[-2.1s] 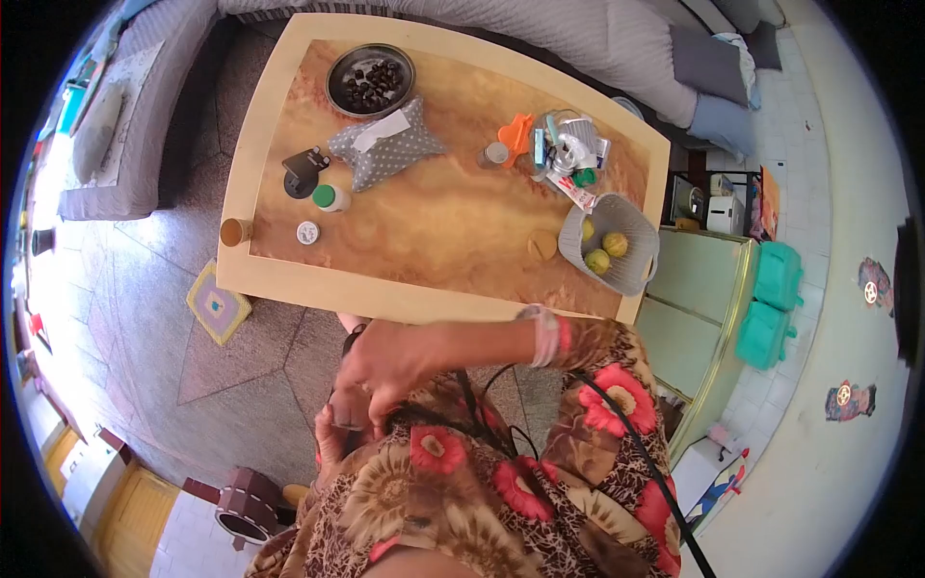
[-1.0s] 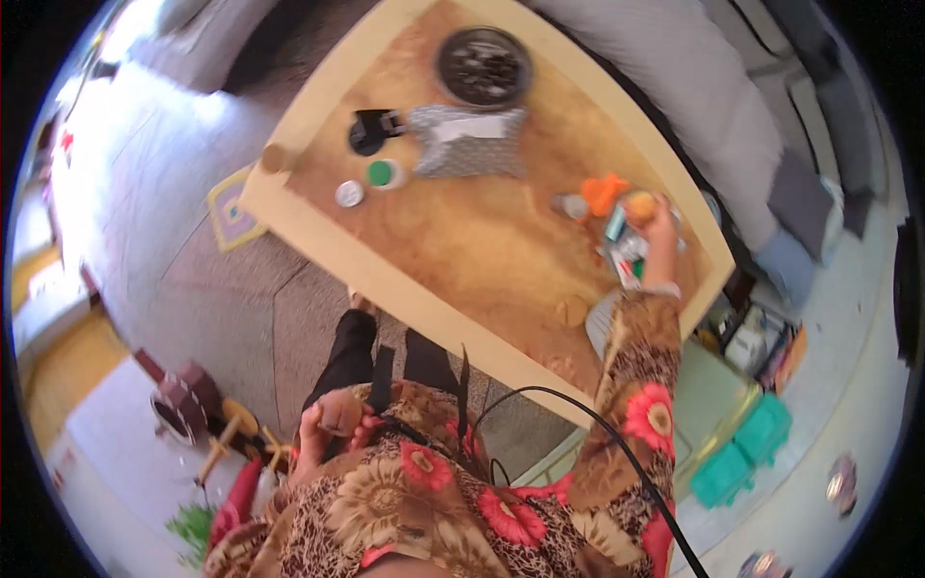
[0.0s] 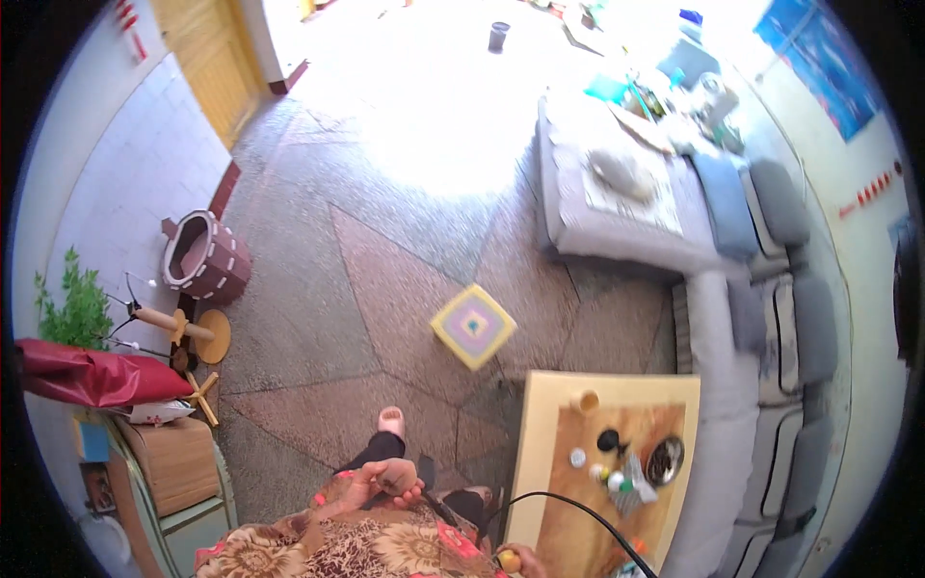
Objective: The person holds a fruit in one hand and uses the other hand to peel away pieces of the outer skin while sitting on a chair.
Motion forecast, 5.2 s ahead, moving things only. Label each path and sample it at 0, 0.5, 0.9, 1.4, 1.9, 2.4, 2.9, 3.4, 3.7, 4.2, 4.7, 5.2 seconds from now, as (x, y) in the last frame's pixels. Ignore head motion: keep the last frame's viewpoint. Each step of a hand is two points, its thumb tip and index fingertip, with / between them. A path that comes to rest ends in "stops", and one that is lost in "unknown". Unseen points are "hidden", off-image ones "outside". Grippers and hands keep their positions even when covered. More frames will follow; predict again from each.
brownish-pink peach: (396, 475) (335, 353) (362, 216) (413, 98) (452, 47) (491, 25) (514, 13) (550, 17) (576, 24) (602, 33) (618, 54) (626, 92)
yellow-orange peach: (507, 559) (482, 415) (479, 274) (496, 184) (519, 119) (564, 16) (580, 9) (606, 20) (617, 42) (625, 58) (634, 81) (643, 98)
knife with a teal handle: hidden hidden hidden hidden hidden (561, 60) (589, 42) (604, 53) (608, 63) (613, 78) (619, 95) (636, 103)
left hand: (378, 458)/(421, 486) (315, 338)/(358, 360) (347, 199)/(376, 227) (404, 87)/(423, 106) (445, 40)/(459, 53) (484, 20)/(498, 29) (509, 8)/(518, 18) (548, 11)/(553, 22) (574, 19)/(579, 28) (600, 28)/(603, 38) (613, 48)/(620, 58) (620, 86)/(630, 100)
right hand: (511, 539)/(503, 529) (485, 423)/(483, 430) (477, 298)/(472, 299) (494, 222)/(489, 224) (513, 151)/(510, 155) (584, 58)/(572, 53) (599, 35)/(589, 37) (614, 47)/(605, 47) (622, 63)/(613, 65) (626, 75)/(620, 74) (628, 89)/(624, 90) (636, 101)/(636, 105)

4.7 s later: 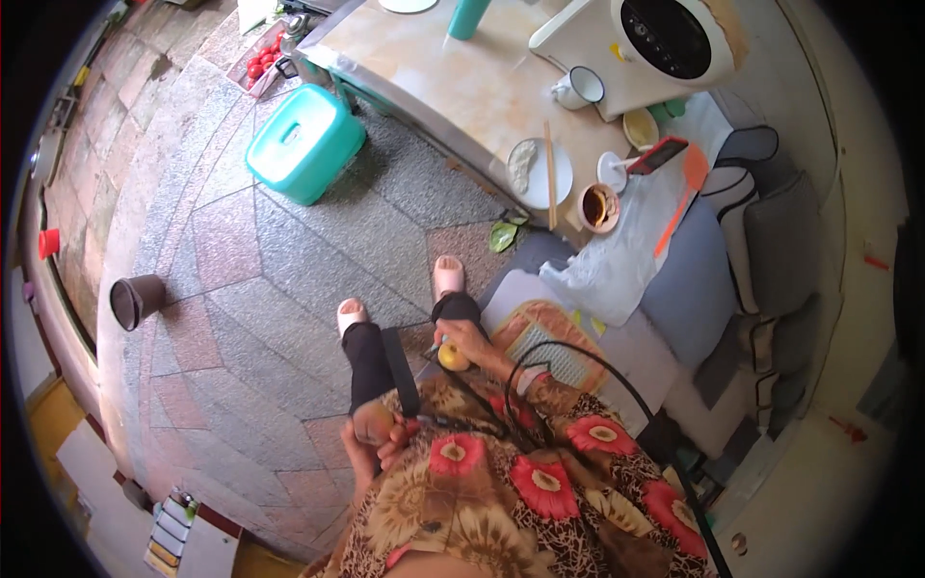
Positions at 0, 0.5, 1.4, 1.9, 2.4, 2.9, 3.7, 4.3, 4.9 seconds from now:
brownish-pink peach: (373, 422) (468, 402) (539, 410) (531, 398) (535, 395) (521, 378) (544, 347) (533, 332) (537, 330)
yellow-orange peach: (454, 354) (498, 337) (579, 297) (626, 265) (633, 262) (642, 272) (544, 370) (535, 356) (539, 354)
knife with a teal handle: (437, 347) (481, 322) (558, 278) (608, 235) (609, 231) (614, 247) (617, 257) (619, 264) (619, 264)
left hand: (339, 416)/(391, 419) (446, 403)/(485, 393) (534, 423)/(542, 399) (526, 410)/(527, 381) (535, 396)/(536, 391) (513, 385)/(521, 368) (538, 362)/(550, 335) (529, 343)/(538, 324) (531, 339)/(542, 327)
right hand: (439, 322)/(440, 341) (479, 326)/(486, 334) (582, 287)/(573, 286) (635, 249)/(622, 245) (635, 244)/(628, 242) (651, 253)/(634, 258) (587, 260)/(589, 245) (650, 125)/(682, 119) (602, 257)/(601, 253)

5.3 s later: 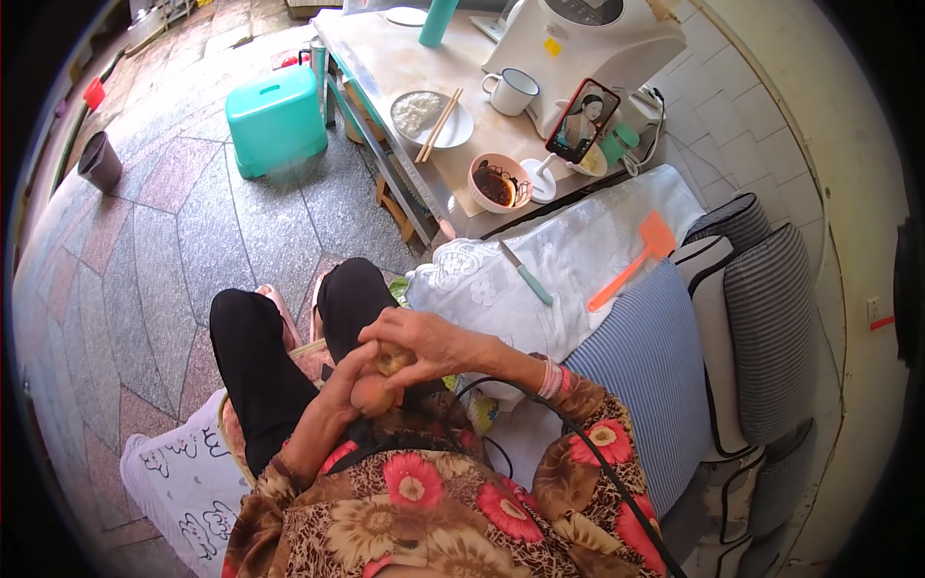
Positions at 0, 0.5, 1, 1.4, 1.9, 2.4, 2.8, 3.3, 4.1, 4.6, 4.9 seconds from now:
brownish-pink peach: (373, 394) (365, 362) (358, 366) (355, 374) (347, 372) (353, 364) (344, 359) (342, 372) (357, 393) (355, 387) (347, 388)
yellow-orange peach: (392, 357) (435, 322) (446, 368) (466, 391) (467, 391) (475, 388) (468, 390) (462, 384) (376, 353) (372, 347) (359, 346)
left hand: (370, 342)/(398, 345) (349, 338)/(385, 338) (337, 344)/(371, 342) (343, 366)/(366, 347) (349, 376)/(358, 346) (329, 344)/(361, 346) (322, 349)/(358, 344) (318, 349)/(359, 354) (357, 354)/(369, 351) (353, 348)/(368, 354) (339, 341)/(365, 358)
right hand: (389, 376)/(368, 337) (447, 297)/(427, 301) (438, 369)/(442, 351) (456, 395)/(462, 376) (461, 400)/(462, 381) (463, 387)/(466, 379) (462, 394)/(460, 385) (455, 388)/(459, 368) (377, 340)/(371, 329) (365, 351)/(366, 338) (356, 357)/(359, 330)

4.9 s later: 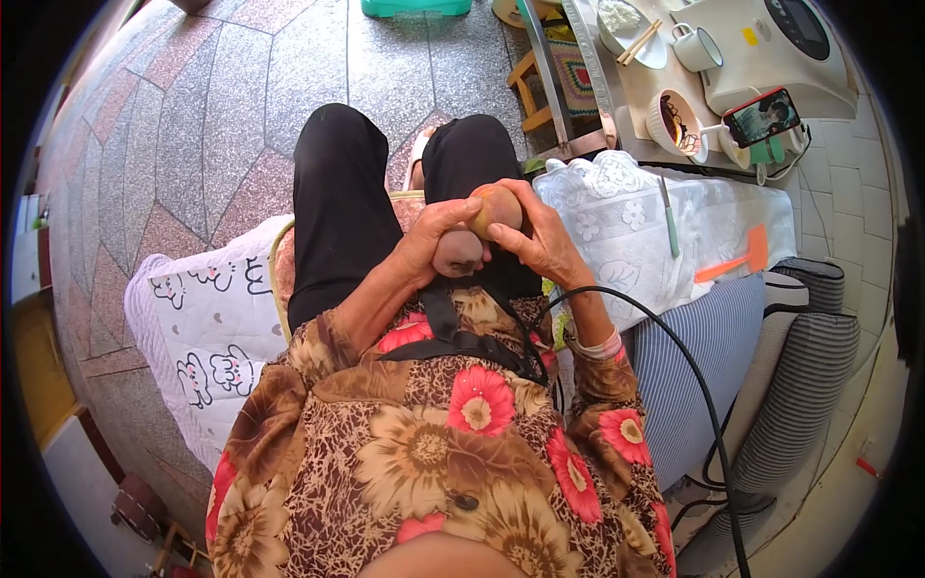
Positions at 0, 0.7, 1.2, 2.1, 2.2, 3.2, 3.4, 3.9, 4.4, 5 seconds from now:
brownish-pink peach: (458, 253) (448, 251) (443, 253) (433, 237) (435, 239) (434, 237) (431, 235) (441, 242) (450, 245) (448, 249)
yellow-orange peach: (494, 211) (485, 211) (477, 213) (556, 345) (554, 345) (610, 333) (599, 340) (583, 339) hidden hidden
left hand: (474, 198)/(490, 227) (457, 190)/(487, 227) (450, 189)/(477, 239) (440, 193)/(460, 219) (441, 193)/(460, 219) (444, 196)/(458, 218) (441, 195)/(456, 218) (450, 199)/(466, 225) (459, 203)/(475, 227) (459, 205)/(474, 231)
right hand: (492, 221)/(497, 194) (483, 218)/(482, 195) (468, 242)/(477, 192) (541, 354)/(559, 330) (540, 351)/(560, 329) (601, 329)/(612, 325) (584, 332)/(606, 326) (573, 330)/(577, 311) (584, 325)/(593, 303) (587, 313)/(598, 291)

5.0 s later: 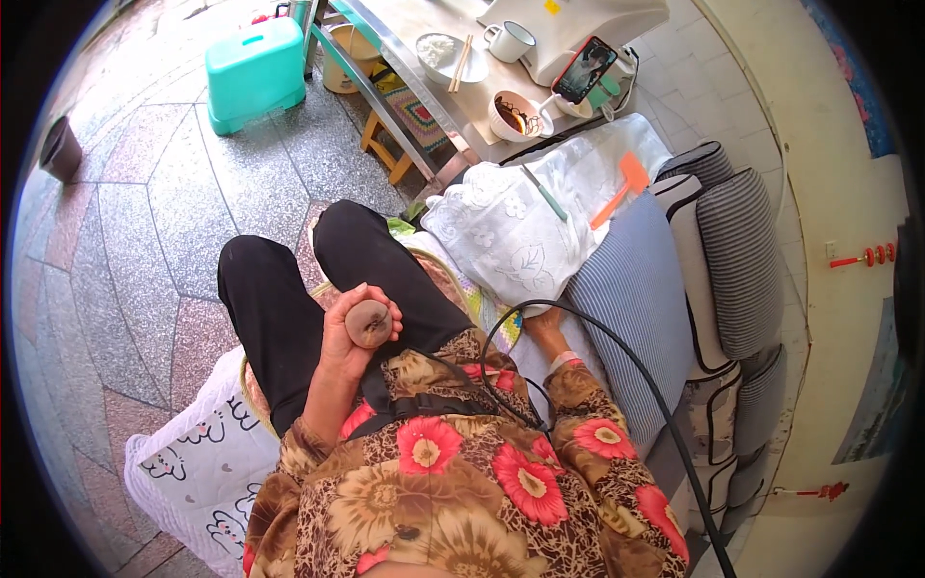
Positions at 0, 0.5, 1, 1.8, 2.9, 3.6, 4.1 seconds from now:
brownish-pink peach: (369, 324) (361, 320) (360, 318) (356, 319) hidden (346, 311) (365, 296)
right hand: (516, 312)/(517, 288) (523, 338)/(517, 311) (530, 343)/(533, 330) (459, 303)/(459, 282) (450, 272)/(454, 263) (437, 300)/(430, 281) (443, 267)/(439, 256)

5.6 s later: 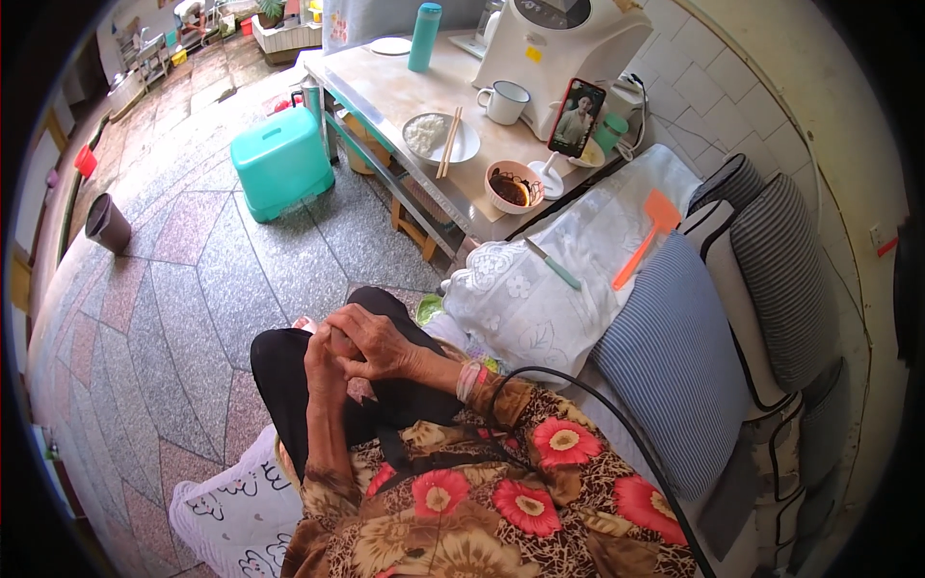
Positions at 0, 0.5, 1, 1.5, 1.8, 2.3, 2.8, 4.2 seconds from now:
left hand: (322, 328)/(340, 320) (316, 328)/(327, 325) (313, 329)/(334, 332) (310, 332)/(329, 322) (311, 343)/(334, 338) (308, 348)/(325, 343) (303, 347)/(319, 337) (299, 340)/(322, 325)
right hand: (341, 356)/(331, 321) (336, 357)/(330, 317) (334, 351)/(329, 316) (329, 351)/(322, 317) (331, 359)/(323, 325) (326, 359)/(321, 331) stops

